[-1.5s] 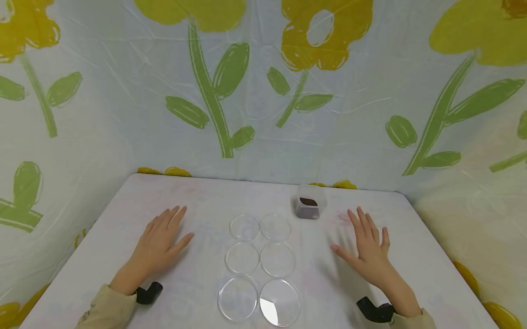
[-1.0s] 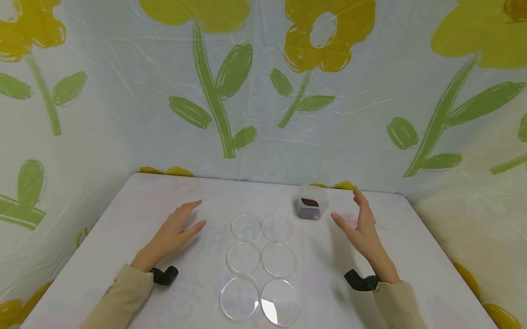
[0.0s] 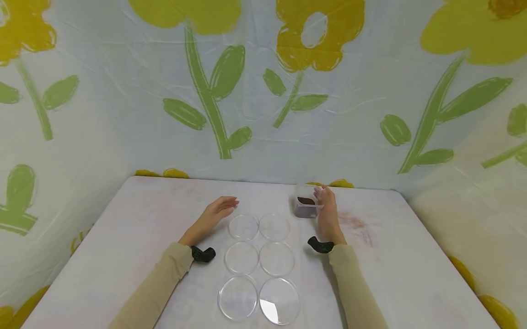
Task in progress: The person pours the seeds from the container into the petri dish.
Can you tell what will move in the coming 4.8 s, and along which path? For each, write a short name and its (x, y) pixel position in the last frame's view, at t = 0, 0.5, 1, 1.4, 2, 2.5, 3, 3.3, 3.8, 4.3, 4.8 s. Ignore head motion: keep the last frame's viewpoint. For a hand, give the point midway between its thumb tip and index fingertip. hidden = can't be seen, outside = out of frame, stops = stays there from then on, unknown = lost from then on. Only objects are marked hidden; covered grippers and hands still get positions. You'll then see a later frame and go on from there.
clear plastic seed container: (307, 201) (307, 200) (307, 200) (307, 200) (304, 198) (296, 193) (279, 196) (272, 199) (265, 201) (262, 205) (261, 207)
left hand: (243, 205) (244, 216) (245, 222) stops
right hand: (331, 189) (320, 198) (319, 198) (319, 198) (316, 194) (305, 192) (286, 196) (279, 199) (275, 201) (270, 203) (269, 205)

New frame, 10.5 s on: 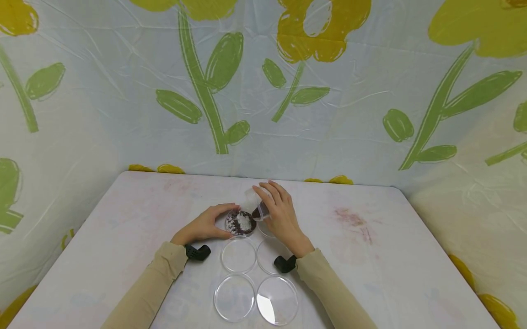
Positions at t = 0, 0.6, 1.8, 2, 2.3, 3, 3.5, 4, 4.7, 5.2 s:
clear plastic seed container: (259, 204) (268, 195) (302, 196) stops
right hand: (270, 200) (278, 195) (313, 191) (314, 192) (315, 191) (321, 184) (314, 172) (293, 187) (288, 221) (288, 224)

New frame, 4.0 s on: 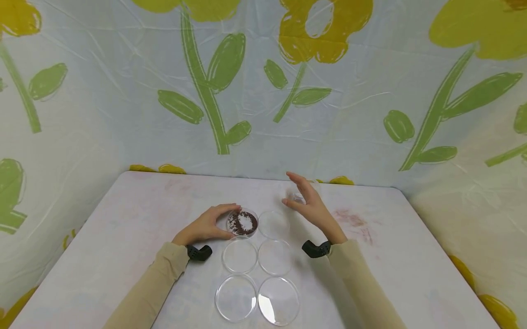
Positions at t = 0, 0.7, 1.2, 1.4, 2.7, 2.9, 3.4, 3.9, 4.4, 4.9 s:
clear petri dish lid: (273, 224) (274, 224) (274, 224) (275, 223) (275, 223) (275, 221) (272, 215) (261, 213) (249, 213) (240, 218)
right hand: (294, 187) (289, 222) (289, 225) (289, 225) (290, 219) (289, 218) (284, 211) (268, 210) (254, 211) (245, 217)

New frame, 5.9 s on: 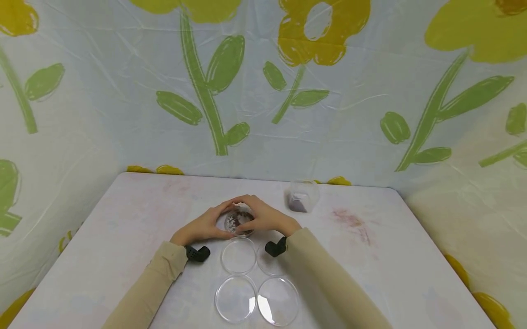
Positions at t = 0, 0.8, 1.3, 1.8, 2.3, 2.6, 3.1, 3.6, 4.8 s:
clear plastic seed container: (301, 197) (301, 197) (301, 197) (301, 197) (303, 197) (303, 197) (301, 199) (301, 201) (287, 198)
left hand: (244, 218) (229, 240) (235, 255) (238, 254) stops
right hand: (244, 215) (285, 183) (322, 177) (330, 190) (323, 193) (321, 194) (317, 197) (316, 199) (301, 198)

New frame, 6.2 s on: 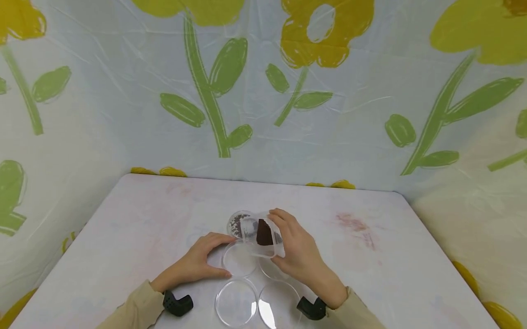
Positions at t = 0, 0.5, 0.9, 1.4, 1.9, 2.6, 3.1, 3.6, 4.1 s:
right hand: (280, 235) (271, 239) (269, 240) (272, 239) stops

